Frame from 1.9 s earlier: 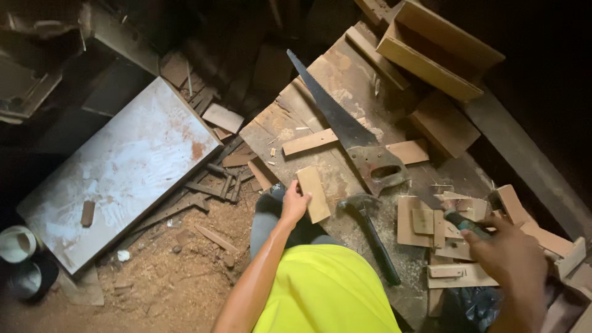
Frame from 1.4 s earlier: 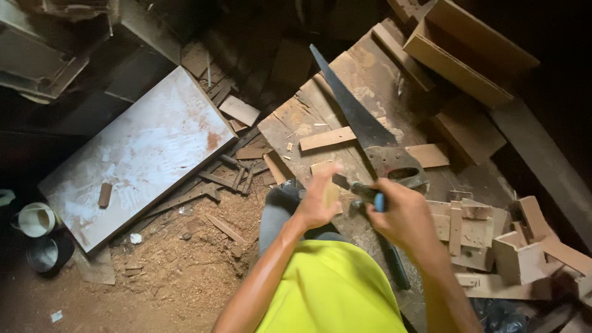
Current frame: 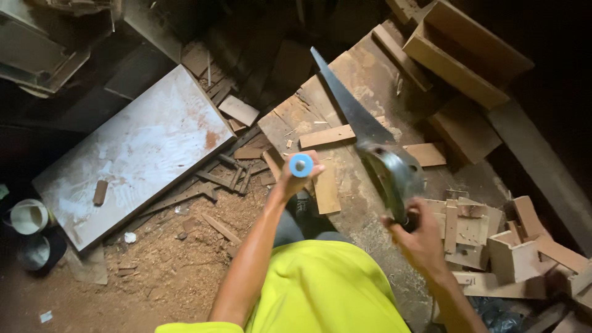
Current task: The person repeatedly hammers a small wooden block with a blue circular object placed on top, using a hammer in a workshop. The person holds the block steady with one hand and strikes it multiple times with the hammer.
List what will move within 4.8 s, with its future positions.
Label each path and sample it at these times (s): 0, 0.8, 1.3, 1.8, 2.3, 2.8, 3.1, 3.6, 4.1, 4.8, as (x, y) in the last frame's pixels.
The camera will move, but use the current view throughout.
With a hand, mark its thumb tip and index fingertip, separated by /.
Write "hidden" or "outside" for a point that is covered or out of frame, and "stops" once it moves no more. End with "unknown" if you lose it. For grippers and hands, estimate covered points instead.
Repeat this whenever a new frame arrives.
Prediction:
chisel with blue-capped handle: (301, 168) (315, 170) (314, 170) (324, 169) (323, 172) (321, 169) (312, 169) (320, 169) (302, 164) (315, 163)
claw hammer with black handle: (395, 191) (369, 205) (360, 202) (363, 212) (370, 192) (363, 208) (383, 191) (367, 193) (360, 206) (368, 210)
left hand: (325, 168)/(318, 172) (335, 175)/(332, 171) (332, 170)/(325, 170) (342, 174)/(337, 175) (336, 176)/(334, 173) (338, 172)/(326, 175) (333, 169)/(324, 170) (338, 174)/(332, 171) (322, 166)/(315, 166) (336, 164)/(330, 164)
right hand: (386, 221)/(396, 215) (371, 215)/(372, 222) (395, 228)/(393, 231) (373, 223)/(362, 216) (411, 226)/(404, 223) (403, 225)/(382, 203) (401, 216)/(400, 210) (395, 217)/(388, 215) (354, 217)/(371, 227) (362, 209)/(375, 229)

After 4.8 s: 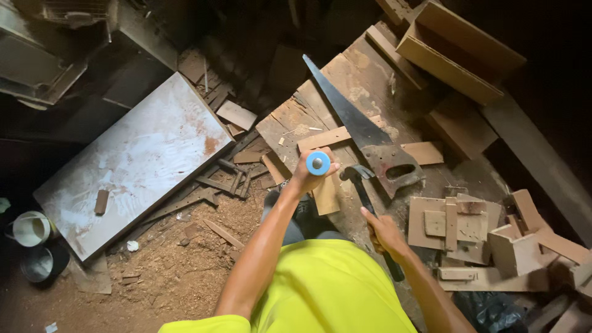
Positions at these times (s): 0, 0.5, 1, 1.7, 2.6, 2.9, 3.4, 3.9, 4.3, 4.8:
chisel with blue-capped handle: (317, 166) (331, 168) (336, 165) (338, 167) (341, 174) (335, 173) (335, 174) (330, 170) (311, 160) (294, 169)
claw hammer with black handle: (371, 213) (398, 183) (395, 186) (400, 196) (387, 201) (380, 206) (381, 204) (379, 195) (354, 214) (353, 211)
left hand: (338, 167)/(332, 167) (350, 170)/(336, 171) (352, 167)/(345, 167) (352, 171)/(345, 172) (352, 175)/(346, 173) (347, 172)/(338, 173) (347, 174)/(340, 173) (344, 170)/(338, 173) (332, 160)/(324, 164) (317, 164)/(310, 169)
right hand: (364, 212)/(378, 232) (402, 220)/(403, 214) (399, 220)/(398, 216) (395, 224)/(395, 230) (396, 224)/(407, 241) (392, 222)/(394, 240) (390, 221)/(400, 238) (386, 207)/(387, 233) (357, 211)/(367, 234) (355, 209)/(365, 232)

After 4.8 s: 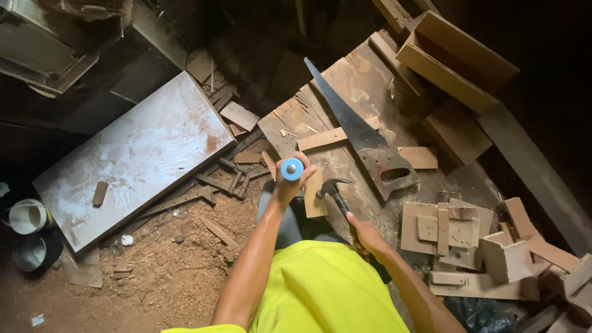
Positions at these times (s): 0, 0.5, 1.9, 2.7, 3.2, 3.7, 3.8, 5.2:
chisel with blue-capped handle: (292, 171) (303, 159) (311, 161) (317, 165) (315, 163) (318, 167) (321, 166) (309, 156)
claw hammer with black handle: (348, 216) (348, 215) (394, 168) (373, 185) (364, 186) (370, 181) (373, 181) (337, 227)
left hand: (315, 167)/(308, 172) (326, 160)/(315, 168) (330, 158)/(320, 164) (331, 162)/(326, 164) (334, 161)/(325, 161) (334, 164)/(324, 169) (334, 164)/(323, 169) (328, 154)/(323, 162)
right hand: (349, 214)/(359, 237) (350, 215)/(356, 240) (391, 198)/(389, 212) (365, 206)/(367, 215) (376, 211)/(391, 238) (374, 208)/(377, 218) (371, 198)/(374, 210) (342, 232)/(356, 250)

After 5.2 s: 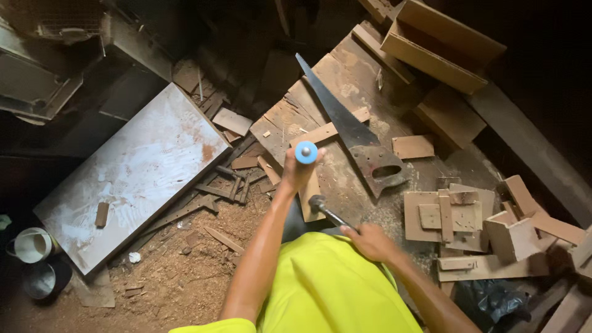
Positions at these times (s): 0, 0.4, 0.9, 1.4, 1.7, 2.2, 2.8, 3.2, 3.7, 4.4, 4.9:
chisel with blue-capped handle: (305, 155) (283, 142) (271, 151) (278, 143) (275, 147) (272, 156) (286, 150) (291, 150) (290, 153) (306, 157) (307, 157)
claw hammer with black handle: (340, 223) (335, 226) (335, 226) (348, 219) (348, 215) (342, 217) (345, 218) (356, 219) (361, 212) (406, 158) (356, 178)
small pale wooden block: (311, 196) (311, 203) (303, 194) (308, 193) (307, 189) (304, 185) (310, 189) stops
left hand: (324, 151)/(320, 159) (292, 117)/(292, 127) (282, 131)/(282, 141) (285, 123)/(282, 135) (280, 132)/(277, 143) (286, 144)/(283, 154) (303, 139)/(304, 146) (309, 142)/(304, 151) (310, 145)/(303, 156) (323, 149)/(315, 159) (323, 153)/(312, 160)
right hand: (345, 228)/(361, 245) (339, 230)/(356, 245) (336, 230)/(354, 243) (350, 223)/(361, 242) (350, 221)/(362, 241) (343, 225)/(355, 241) (347, 225)/(355, 240) (357, 227)/(365, 244) (362, 218)/(365, 234) (396, 199)/(388, 208) (367, 202)/(373, 218)

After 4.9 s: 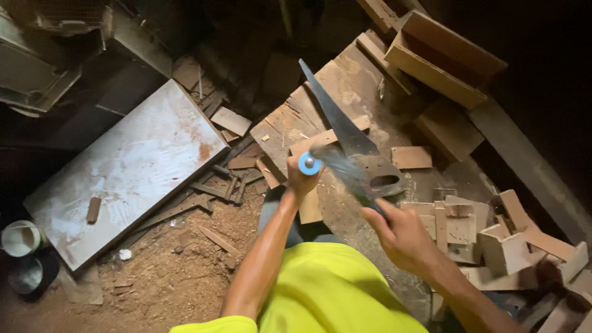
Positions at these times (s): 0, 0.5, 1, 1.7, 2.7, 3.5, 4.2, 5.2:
chisel with blue-capped handle: (309, 165) (309, 163) (311, 156) (316, 163) (271, 161) (291, 160) (307, 166) (289, 158)
claw hammer with black handle: (359, 188) (364, 195) (366, 191) (372, 191) (352, 232) (366, 215) (375, 189) (337, 224)
left hand: (325, 161)/(314, 167) (330, 155)/(328, 151) (326, 154)/(327, 149) (331, 158)/(322, 163) (288, 148)/(286, 156) (310, 150)/(304, 160) (323, 157)/(315, 166) (307, 149)/(303, 156)
right hand: (370, 212)/(375, 228) (372, 211)/(381, 232) (374, 212)/(380, 231) (373, 213)/(378, 232) (356, 240)/(369, 263) (369, 223)/(379, 246) (367, 212)/(375, 209) (342, 229)/(353, 249)

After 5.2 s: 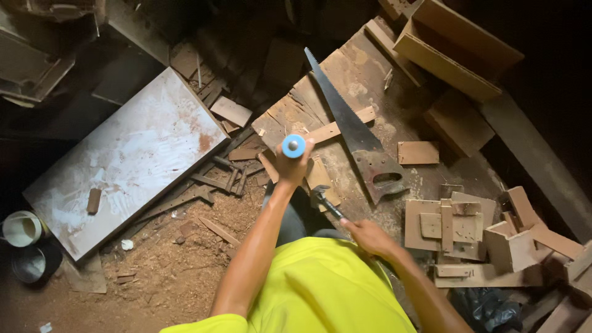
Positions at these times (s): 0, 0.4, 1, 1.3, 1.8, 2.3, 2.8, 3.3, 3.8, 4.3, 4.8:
chisel with blue-capped handle: (293, 149) (273, 153) (288, 150) (290, 158) (292, 160) (293, 161) (304, 165) (312, 167) (311, 165) (310, 167) (292, 156)
claw hammer with black handle: (340, 217) (357, 215) (369, 208) (370, 207) (369, 206) (368, 208) (389, 184) (366, 183) (349, 195) (370, 177) (358, 202)
small pale wooden block: (321, 184) (331, 177) (330, 174) (330, 174) (330, 174) (330, 174) (330, 174) (330, 174) (330, 174) (330, 174) (328, 178)
left hand: (312, 140)/(308, 148) (289, 140)/(288, 149) (308, 146)/(301, 155) (309, 150)/(307, 160) (312, 153)/(306, 162) (312, 153)/(307, 161) (323, 158)/(316, 166) (327, 164)/(319, 165) (328, 166)/(326, 163) (329, 159)/(318, 166) (314, 149)/(309, 158)
right hand: (345, 222)/(356, 242) (359, 220)/(366, 240) (370, 208)/(378, 230) (370, 207)/(379, 230) (370, 209)/(377, 231) (370, 210)/(378, 232) (395, 204)/(398, 229) (362, 202)/(369, 214) (359, 214)/(374, 233) (376, 190)/(378, 212) (360, 204)/(367, 225)

